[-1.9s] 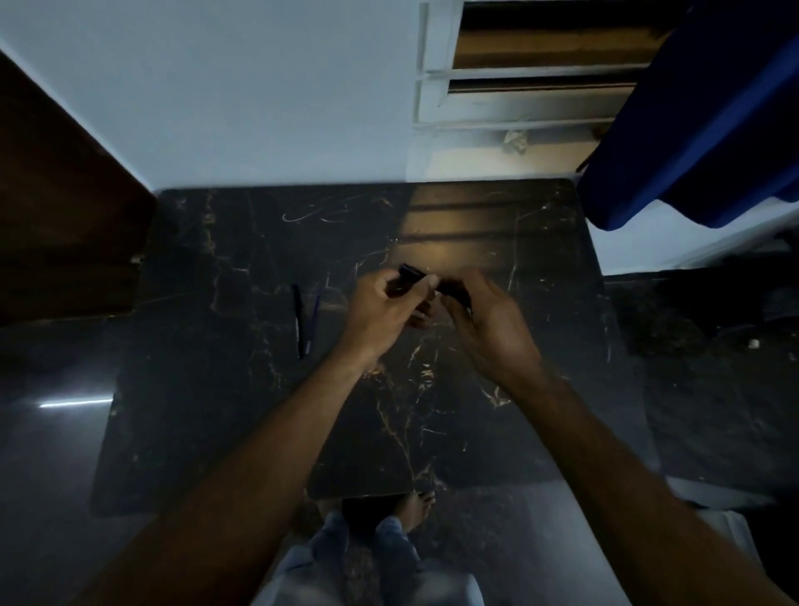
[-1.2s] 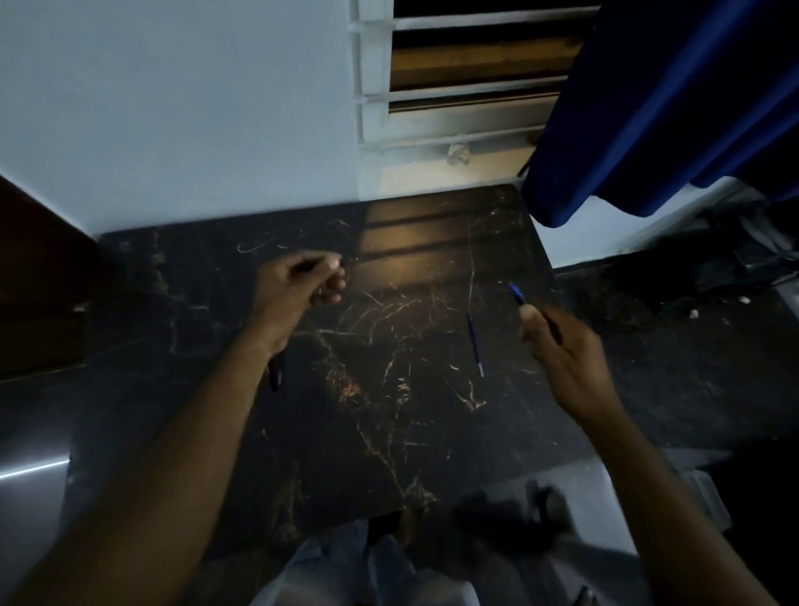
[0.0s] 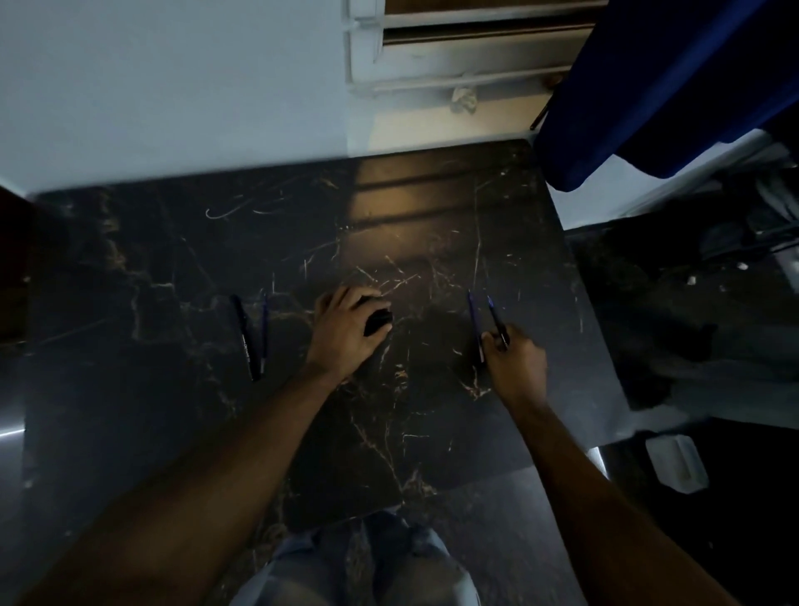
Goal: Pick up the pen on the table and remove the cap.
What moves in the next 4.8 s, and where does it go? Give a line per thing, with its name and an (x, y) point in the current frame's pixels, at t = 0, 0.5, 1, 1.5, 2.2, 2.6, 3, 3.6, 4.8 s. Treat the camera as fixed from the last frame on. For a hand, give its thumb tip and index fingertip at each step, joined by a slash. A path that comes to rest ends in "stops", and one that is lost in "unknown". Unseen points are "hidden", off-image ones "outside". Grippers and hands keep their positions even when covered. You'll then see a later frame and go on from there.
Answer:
black pen barrel: (502, 330) (503, 376) (532, 344) (513, 340) (490, 361) (488, 352) (506, 348) (505, 349) (487, 364)
blue-tipped pen grip section: (492, 307) (479, 331) (500, 327) (477, 315) (451, 336) (450, 328) (459, 330) (458, 335) (440, 346)
left hand: (387, 326)/(383, 301) (484, 337)/(497, 342) (516, 329)/(519, 342) (487, 313)/(485, 325) (471, 331)/(470, 337) (462, 318)/(454, 341) (474, 330)/(472, 326) (472, 318)/(459, 358) (448, 332)/(444, 355)
right hand: (490, 336)/(489, 336) (500, 358)/(489, 387) (535, 353)/(522, 350) (500, 336)/(500, 355) (482, 357)/(476, 370) (485, 350)/(480, 354) (486, 346)/(480, 345) (489, 350)/(484, 343) (474, 368)/(469, 355)

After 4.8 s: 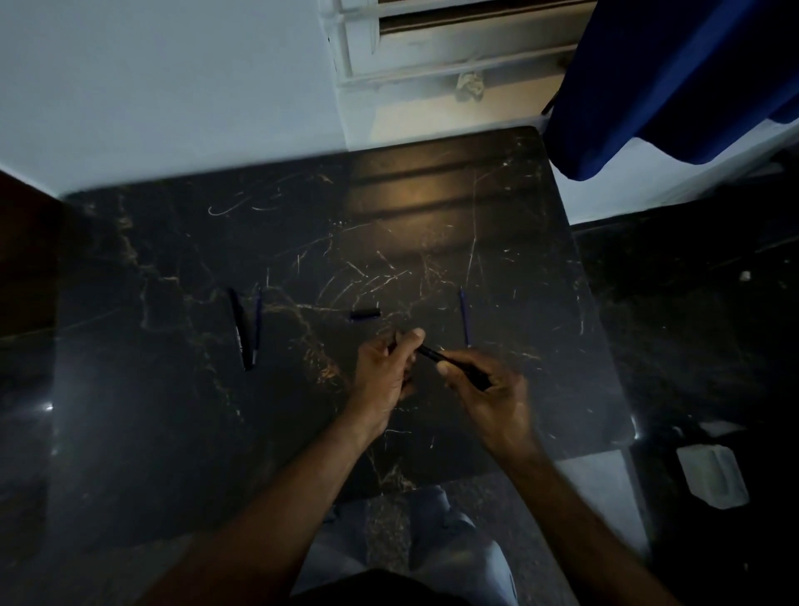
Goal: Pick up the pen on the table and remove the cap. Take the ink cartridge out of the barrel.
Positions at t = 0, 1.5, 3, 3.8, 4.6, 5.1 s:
black pen barrel: (459, 365) (431, 354) (468, 365) (477, 372) stops
blue-tipped pen grip section: (412, 345) (381, 342) (375, 319) (381, 322) (383, 330) (382, 320)
left hand: (422, 331)/(415, 355) (382, 334)/(387, 340) (378, 327)/(378, 315) (386, 331)/(380, 318) (380, 341)/(373, 324) (382, 330)/(372, 326)
right hand: (445, 368)/(441, 355) (417, 359)/(412, 346) (445, 362)/(447, 366) (452, 370)/(453, 373) stops

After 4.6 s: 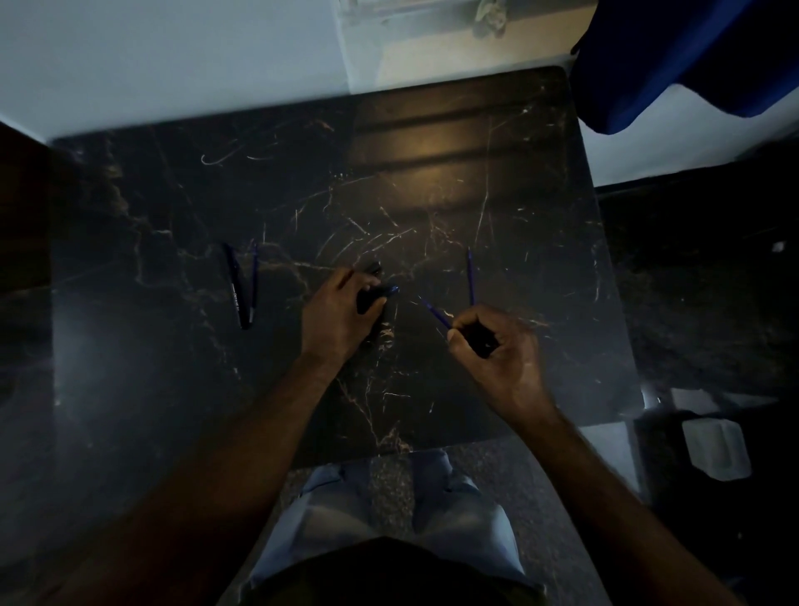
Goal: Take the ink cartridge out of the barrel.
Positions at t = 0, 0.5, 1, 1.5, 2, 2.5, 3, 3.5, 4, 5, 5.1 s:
black pen barrel: (476, 337) (476, 341) (480, 343) (482, 332) (492, 349) (497, 353) (501, 355) (524, 361) (526, 365) (526, 315) (516, 320)
blue ink cartridge: (438, 314) (438, 319) (441, 319) (446, 307) (405, 296) (410, 288) (406, 297) (401, 306) stops
blue ink cartridge: (471, 280) (471, 280) (471, 280) (471, 280) (471, 280) (471, 280) (471, 280) (471, 280) (474, 294) (463, 264) (468, 275)
left hand: (380, 303)/(373, 285) (383, 291)/(373, 286) (388, 296)/(373, 280) (448, 311)/(450, 314) (410, 280)/(404, 278) (423, 283)/(411, 277) (441, 277)/(431, 276) (477, 284)/(464, 281) (472, 290)/(455, 282) (445, 261)/(449, 268) (456, 274)/(455, 278)
right hand: (449, 334)/(450, 338) (450, 338)/(451, 341) (454, 340)/(455, 345) (454, 325)/(452, 324) (464, 345)/(462, 345) (469, 347)/(468, 348) (473, 347)/(474, 347) (491, 349)/(495, 350) (494, 354)/(496, 356) (498, 309)/(496, 289) (485, 312)/(485, 291)

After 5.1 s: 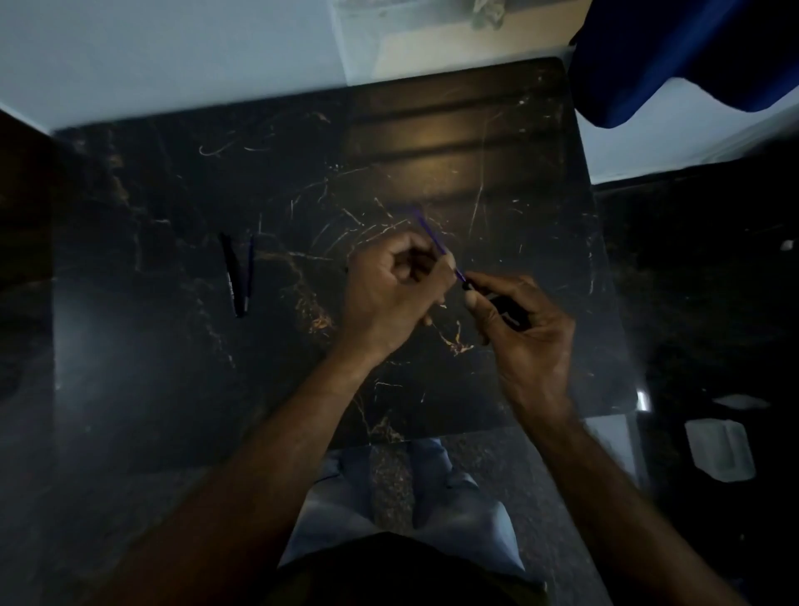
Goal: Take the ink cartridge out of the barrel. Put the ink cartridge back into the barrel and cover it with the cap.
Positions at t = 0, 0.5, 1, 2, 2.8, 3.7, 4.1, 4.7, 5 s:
black pen barrel: (502, 306) (492, 315) (480, 316) (488, 297) (455, 298) (430, 308) (418, 295) stops
blue-tipped pen grip section: (378, 273) (378, 273) (377, 274) (395, 207) (376, 226) (401, 255) (377, 266) (361, 276) (366, 276)
blue ink cartridge: (441, 250) (433, 295) (420, 287) (408, 253) (341, 264) hidden hidden hidden hidden
left hand: (444, 260)/(442, 264) (434, 276)/(450, 276) (377, 279)/(376, 267) (394, 222)/(401, 212) (375, 245)/(373, 239) (390, 266)/(395, 257) (376, 274)/(378, 270) (359, 282)/(359, 274) (366, 281)/(368, 275)
right hand: (472, 297)/(472, 277) (459, 315)/(470, 296) (449, 314)/(459, 299) (455, 290)/(463, 276) (426, 289)/(431, 277) (424, 281)/(428, 276) (440, 285)/(430, 308) (400, 301)/(403, 286) (410, 292)/(406, 285)

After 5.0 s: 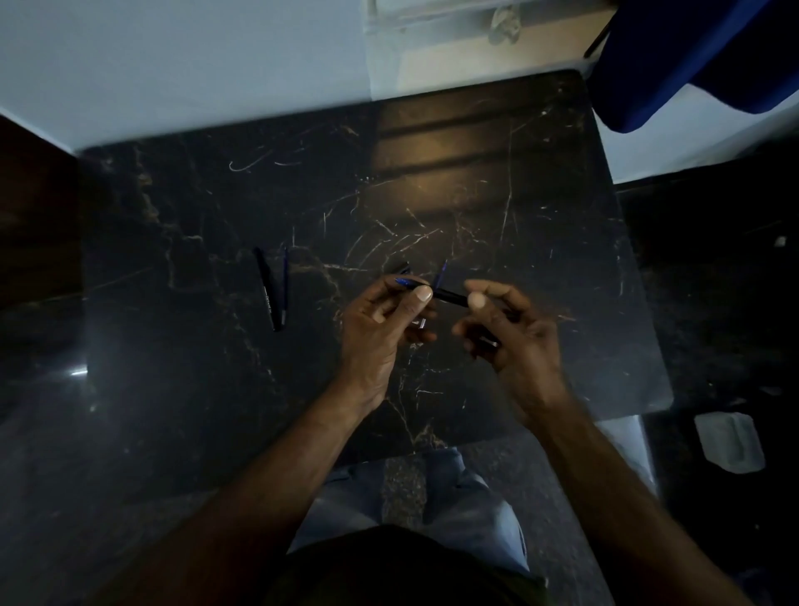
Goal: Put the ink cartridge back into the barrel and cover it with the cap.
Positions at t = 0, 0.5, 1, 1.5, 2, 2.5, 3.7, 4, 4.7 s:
black pen barrel: (476, 305) (474, 308) (478, 313) (479, 333) (506, 331) (526, 308) (520, 292) (493, 296) (418, 285)
black pen cap: (399, 270) (399, 270) (399, 270) (399, 270) (399, 270) (401, 266) (434, 296) (426, 301) (415, 248)
blue-tipped pen grip section: (413, 286) (419, 283) (418, 300) (430, 319) (460, 308) (472, 300) (470, 296) hidden hidden
left hand: (426, 291)/(426, 286) (429, 290)/(430, 282) (427, 305)/(428, 299) (438, 322)/(438, 322) (404, 292)/(407, 280) (407, 271)/(399, 259) (447, 300)/(455, 288) (438, 302)/(441, 304) (424, 251)/(415, 263)
right hand: (475, 301)/(467, 294) (482, 298)/(467, 295) (470, 324)/(470, 297) (486, 317)/(490, 359) (508, 328)/(500, 342) (532, 307)/(530, 306) (524, 286)/(520, 289) (502, 291)/(500, 295) (432, 332)/(431, 335)

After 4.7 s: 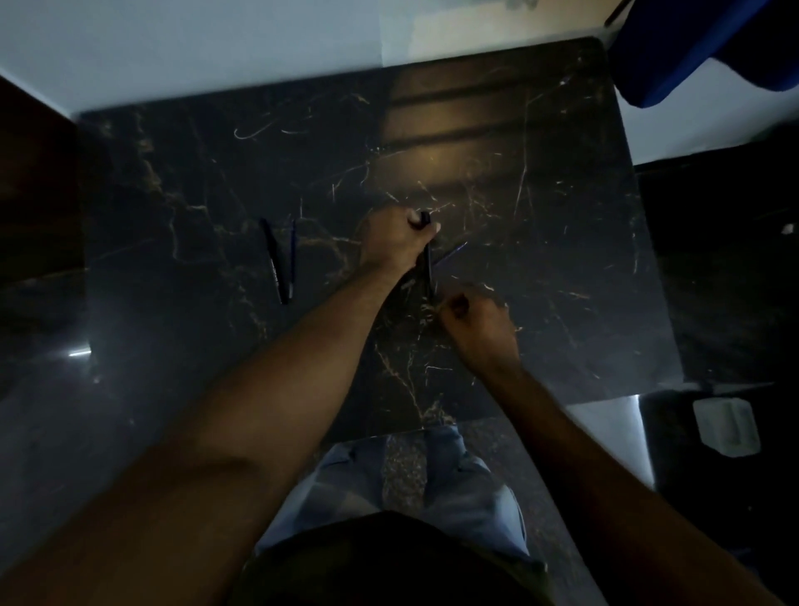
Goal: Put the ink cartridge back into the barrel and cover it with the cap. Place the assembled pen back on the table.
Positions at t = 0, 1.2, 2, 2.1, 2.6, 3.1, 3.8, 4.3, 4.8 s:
black pen barrel: (428, 260) (407, 230) (393, 248) stops
second black pen with blue tip: (276, 261) (276, 261) (276, 261) (273, 263) (275, 269) (283, 269) (288, 299) (289, 298) (286, 293)
dark blue-black pen cap: (267, 231) (267, 231) (267, 231) (264, 232) (244, 227) (226, 265) (228, 263) (200, 246) (178, 247)
left hand: (435, 224)/(425, 237) (422, 225)/(412, 213) (256, 224)/(245, 233) (268, 221)/(247, 243) (240, 224)/(244, 236) (230, 266)/(238, 269) (238, 252)/(238, 262) (229, 242)/(227, 243) (196, 244)/(201, 237)
right hand: (444, 306)/(442, 310) (468, 322)/(464, 318) (398, 318)/(390, 316) (374, 313)/(367, 311) (285, 255)/(282, 261) (253, 269)/(259, 286) (252, 297)/(256, 305) (257, 293)/(255, 299) (266, 276)/(254, 295)

